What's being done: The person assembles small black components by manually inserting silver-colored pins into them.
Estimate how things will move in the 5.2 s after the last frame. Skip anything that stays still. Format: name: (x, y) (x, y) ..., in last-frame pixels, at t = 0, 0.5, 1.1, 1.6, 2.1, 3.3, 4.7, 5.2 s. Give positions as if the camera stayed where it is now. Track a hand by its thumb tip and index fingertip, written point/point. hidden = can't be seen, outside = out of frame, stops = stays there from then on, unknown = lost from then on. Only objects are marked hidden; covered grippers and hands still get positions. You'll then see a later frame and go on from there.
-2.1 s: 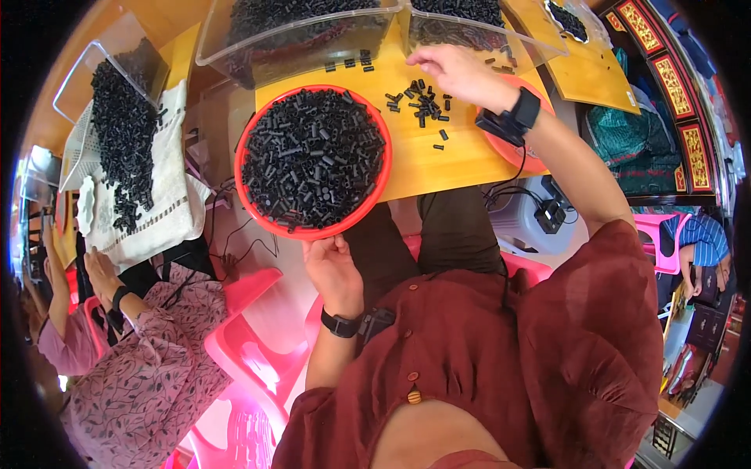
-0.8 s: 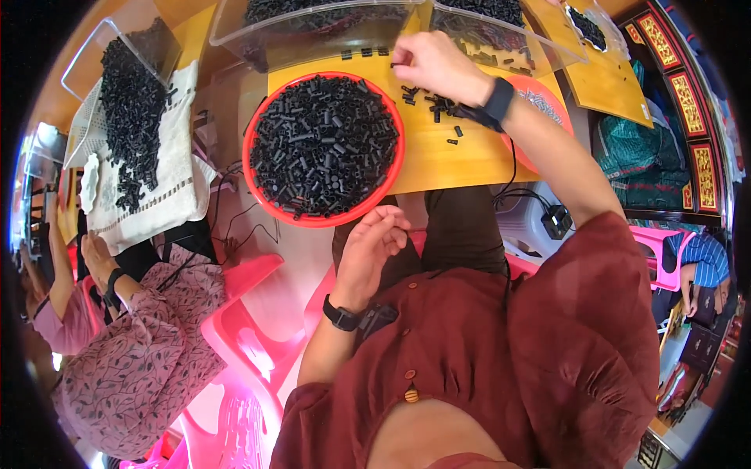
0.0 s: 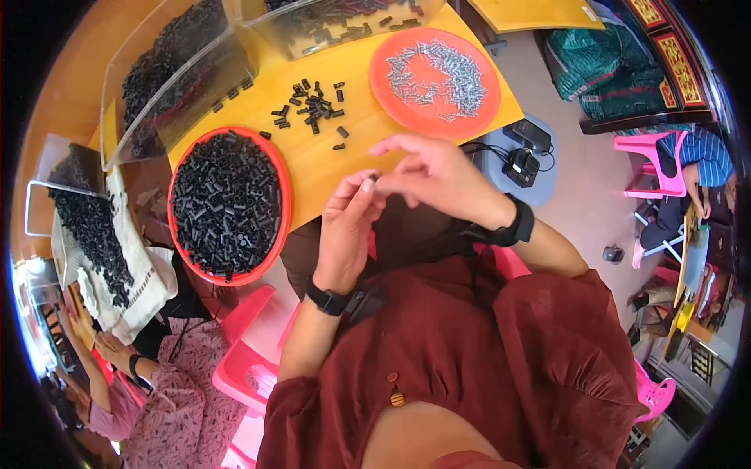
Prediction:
small black cylindrical component: (373, 177) (357, 175) (362, 174) (369, 176) (369, 180) (348, 171) (347, 175) (352, 179)
small black cylindrical component: (339, 147) (339, 147) (339, 147) (339, 147) (339, 147) (357, 169) (356, 177) (361, 182)
left hand: (367, 182)/(375, 171) (349, 177)/(357, 167) (353, 178)/(363, 165) (362, 180)/(367, 169) (362, 179)/(367, 174) (337, 176)/(341, 167) (345, 180)/(346, 173) (352, 182)/(353, 172)
right hand: (391, 178)/(381, 157) (447, 106)/(447, 103) (445, 110)/(447, 108) (388, 169)/(389, 160) (378, 179)/(375, 164) (370, 173)/(376, 164) (365, 188)/(374, 177) (372, 190)/(379, 186)

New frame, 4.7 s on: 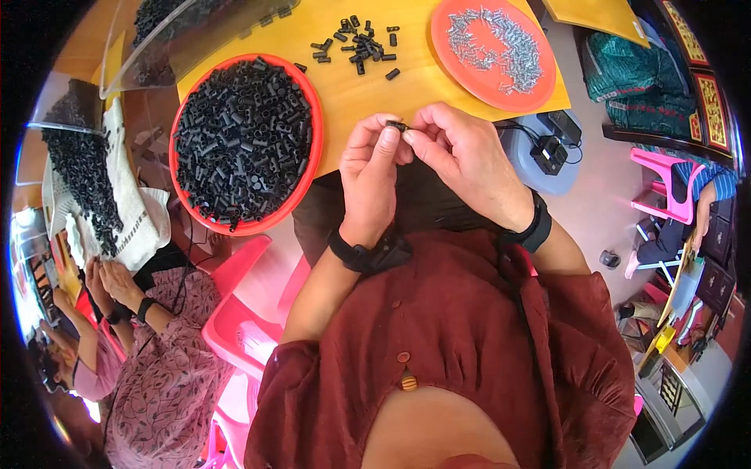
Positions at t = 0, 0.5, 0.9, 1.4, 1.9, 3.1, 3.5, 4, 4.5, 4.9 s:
small black cylindrical component: (394, 124) (400, 129) (403, 132) (399, 128) (397, 126) (406, 134) (430, 145) (449, 170) (448, 165) hidden
small black cylindrical component: (405, 128) (409, 134) (413, 137) (409, 135) (409, 133) (412, 141) (438, 153) (452, 177) (448, 172) hidden
left hand: (389, 129)/(392, 122) (399, 132)/(400, 122) (404, 136)/(409, 127) (394, 131)/(404, 124) (391, 128)/(399, 122) (387, 125)/(405, 123) (426, 144)/(435, 163) (446, 167)/(452, 181) (414, 140)/(445, 165) (403, 127)/(434, 147)
right hand: (415, 141)/(425, 132) (423, 145)/(429, 143) (423, 150)/(433, 144) (419, 148)/(427, 136) (422, 145)/(427, 132) (425, 150)/(426, 122) (438, 168)/(441, 138) (453, 188)/(465, 159) (452, 182)/(463, 159) (455, 168)/(477, 149)

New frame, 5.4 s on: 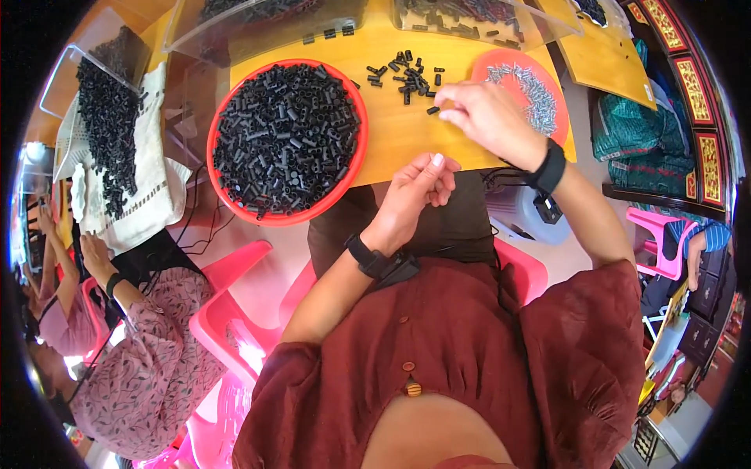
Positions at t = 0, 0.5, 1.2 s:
small black cylindrical component: (433, 110) (428, 150) (432, 161)
left hand: (436, 158)/(455, 171) (419, 154)/(422, 147) (419, 156)/(427, 151)
right hand: (447, 112)/(446, 104) (436, 157)/(442, 150) (529, 133)/(528, 130)

